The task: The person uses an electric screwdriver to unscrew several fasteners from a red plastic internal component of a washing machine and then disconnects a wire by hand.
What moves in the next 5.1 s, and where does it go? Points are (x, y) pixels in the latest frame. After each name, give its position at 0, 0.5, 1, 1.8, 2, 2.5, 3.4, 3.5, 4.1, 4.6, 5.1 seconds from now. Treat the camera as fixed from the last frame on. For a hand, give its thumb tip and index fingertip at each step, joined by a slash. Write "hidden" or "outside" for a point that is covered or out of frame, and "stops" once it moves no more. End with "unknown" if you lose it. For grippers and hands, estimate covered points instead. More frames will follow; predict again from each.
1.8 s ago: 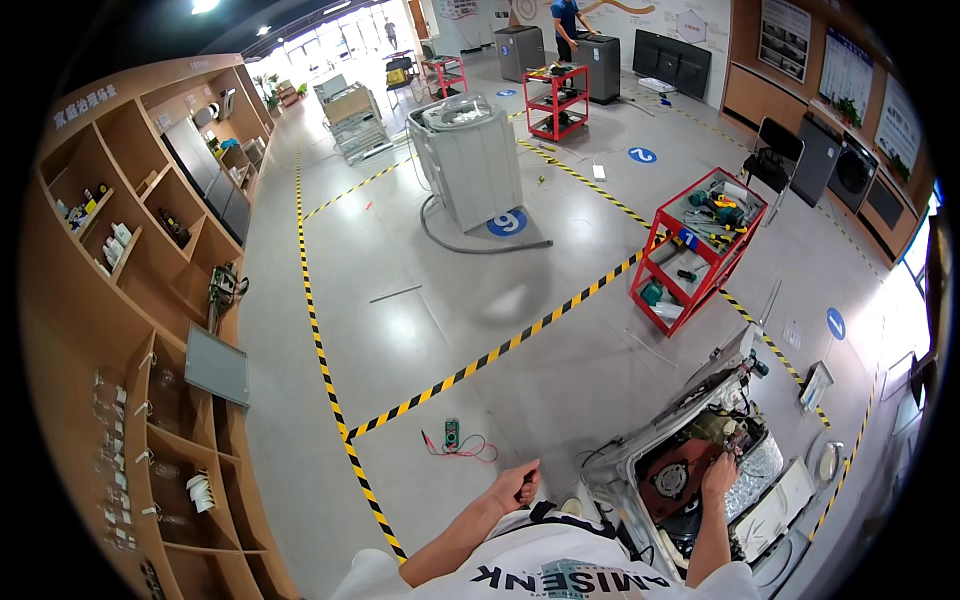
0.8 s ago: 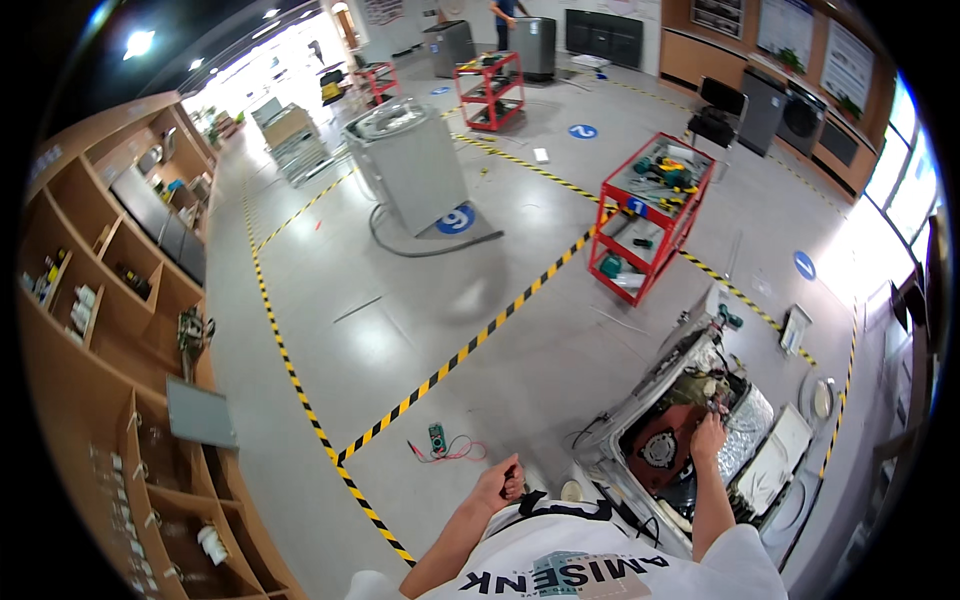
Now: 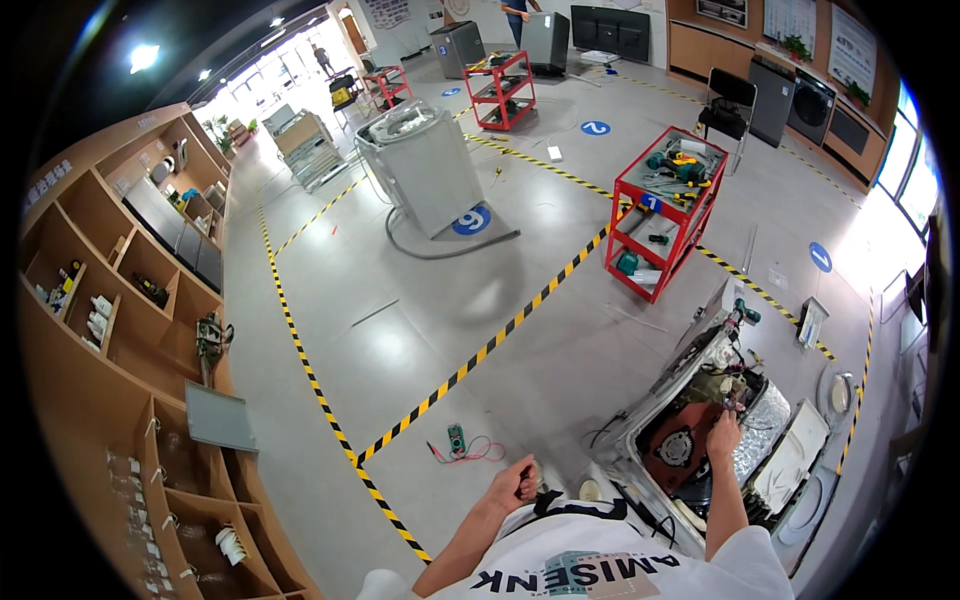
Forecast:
metal bolt with washer: (525, 474) (527, 474) hidden hidden hidden hidden (547, 469) (560, 466) (562, 457) (554, 453) (547, 451)
metal bolt with washer: hidden hidden hidden hidden hidden hidden (541, 481) (556, 479) (566, 473) hidden hidden
left hand: (530, 457)/(527, 477) (532, 458)/(530, 477) (532, 461)/(529, 479) (522, 461)/(519, 481) (522, 460)/(519, 480) (523, 460)/(520, 480) (548, 446)/(555, 467) (555, 441)/(567, 461) (552, 442)/(573, 455) (547, 454)/(554, 456) (541, 453)/(546, 459)
right hand: (720, 422)/(723, 418) (721, 420)/(725, 418) (718, 421)/(724, 420) (719, 426)/(723, 420) (719, 425)/(723, 418) (720, 425)/(722, 420) (647, 441)/(649, 437) (598, 459)/(598, 450) (569, 465)/(569, 454) (558, 454)/(557, 447) (549, 457)/(550, 450)

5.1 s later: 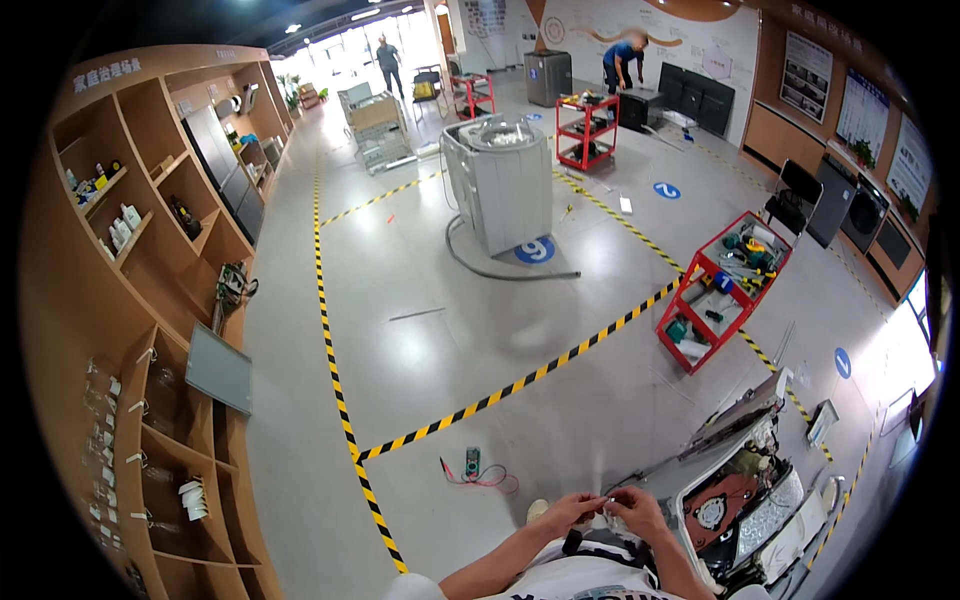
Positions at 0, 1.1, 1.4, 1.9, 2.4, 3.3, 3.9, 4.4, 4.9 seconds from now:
metal bolt with washer: (607, 499) (703, 542) (704, 536) (699, 542) (715, 546) (699, 545) stops
left hand: (600, 501)/(602, 507) (639, 508)/(632, 526) (642, 505)/(636, 522) (640, 506)/(633, 523) (636, 505)/(627, 521) (631, 508)/(622, 524) (635, 506)/(627, 522) (636, 504)/(629, 520) unknown
right hand: (611, 506)/(612, 500) (700, 548)/(706, 547) (698, 543)/(705, 541) (697, 544)/(701, 542) (713, 550)/(719, 549) (696, 549)/(699, 545) stops

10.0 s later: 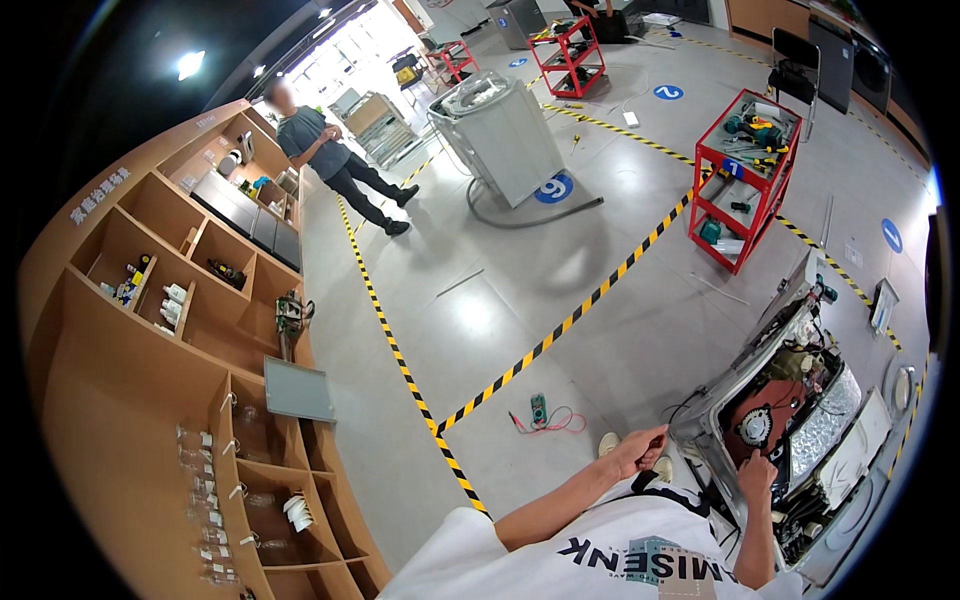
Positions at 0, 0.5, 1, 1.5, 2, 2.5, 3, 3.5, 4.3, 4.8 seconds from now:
metal bolt with washer: (657, 442) (658, 445) (688, 449) (689, 453) (696, 452) (737, 432) (732, 414) stops
left hand: (664, 426)/(658, 447) (666, 423)/(666, 442) (693, 425)/(702, 442) (686, 441)/(690, 438) (691, 441)/(688, 432) (616, 423)/(621, 423) (599, 437)/(605, 439) (616, 428)/(621, 429) (623, 428)/(626, 431) unknown
right hand: (748, 458)/(754, 465) (737, 452)/(747, 454) (689, 460)/(694, 448) (691, 460)/(696, 452) (694, 459)/(703, 452) (734, 439)/(741, 436) (730, 429)/(731, 424) stops

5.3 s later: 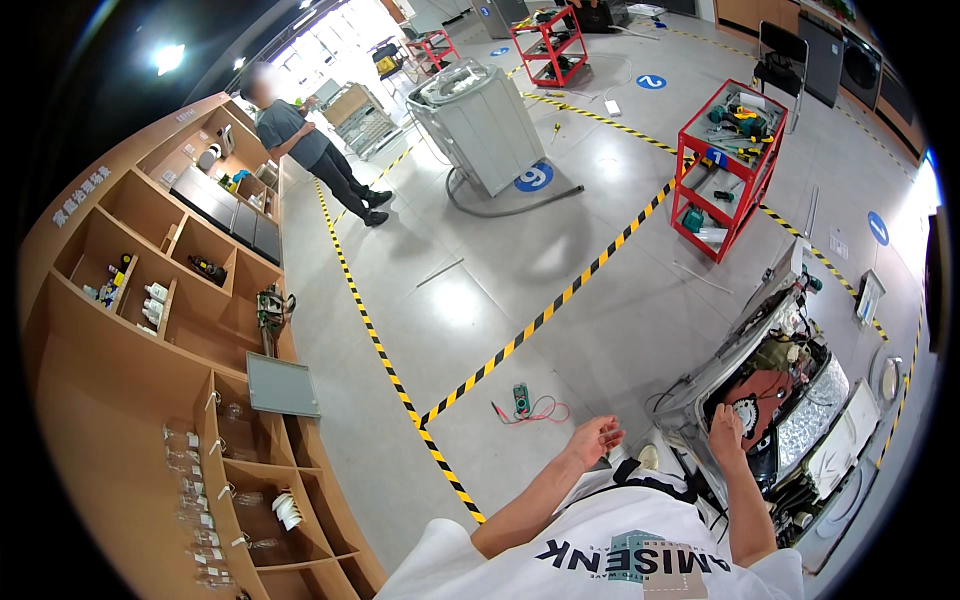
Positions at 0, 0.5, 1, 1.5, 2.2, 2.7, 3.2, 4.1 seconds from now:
left hand: (610, 419)/(613, 422) (611, 419)/(615, 422) (609, 418)/(615, 423) (599, 422)/(604, 423) (591, 414)/(598, 417) (592, 408)/(600, 409) (592, 405)/(599, 406) (594, 400)/(601, 402)

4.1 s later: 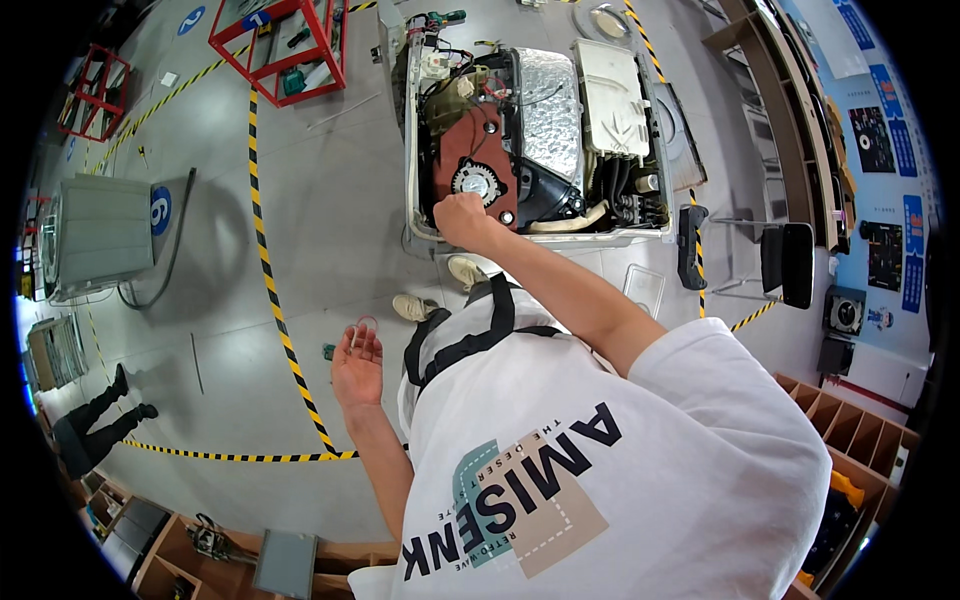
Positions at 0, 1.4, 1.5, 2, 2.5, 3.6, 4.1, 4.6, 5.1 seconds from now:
left hand: (344, 337)/(351, 328) (340, 334)/(350, 323) (341, 336)/(349, 324) (345, 339)/(352, 330) (346, 340)/(354, 331) (361, 331)/(366, 324) stops

